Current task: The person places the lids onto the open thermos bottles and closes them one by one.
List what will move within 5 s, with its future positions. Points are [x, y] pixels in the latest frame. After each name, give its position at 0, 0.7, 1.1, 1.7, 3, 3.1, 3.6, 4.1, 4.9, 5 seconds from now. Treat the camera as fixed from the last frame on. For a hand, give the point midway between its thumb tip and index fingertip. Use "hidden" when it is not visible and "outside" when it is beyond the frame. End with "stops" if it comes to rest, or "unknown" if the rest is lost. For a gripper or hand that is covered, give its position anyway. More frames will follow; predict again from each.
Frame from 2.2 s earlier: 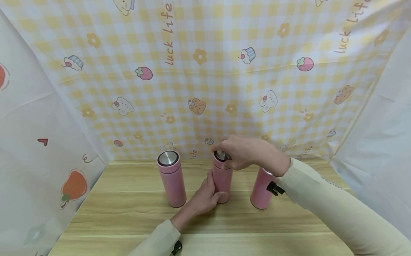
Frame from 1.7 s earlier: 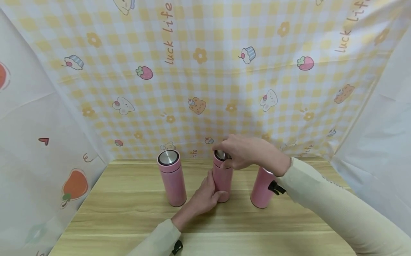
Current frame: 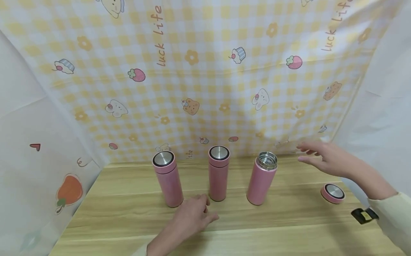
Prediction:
pink thermos lid with steel top: [333, 193] [333, 193] [333, 193] [330, 192] [320, 173] [318, 171] [305, 156] [295, 153] [272, 152] [270, 153]
left hand: [213, 213] [251, 198] [255, 186] [264, 180] [264, 174] stops
right hand: [297, 154] [317, 179] [322, 183] [326, 192] [315, 176] [311, 173] [299, 158] [291, 155] [269, 156] [267, 157]

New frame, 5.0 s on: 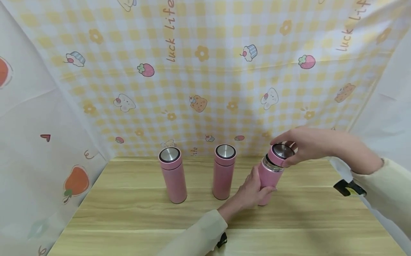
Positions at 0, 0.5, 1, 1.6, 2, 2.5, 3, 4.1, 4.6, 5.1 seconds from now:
right hand: [275, 158] [270, 163] [269, 164] [271, 166] [272, 165] [275, 164] stops

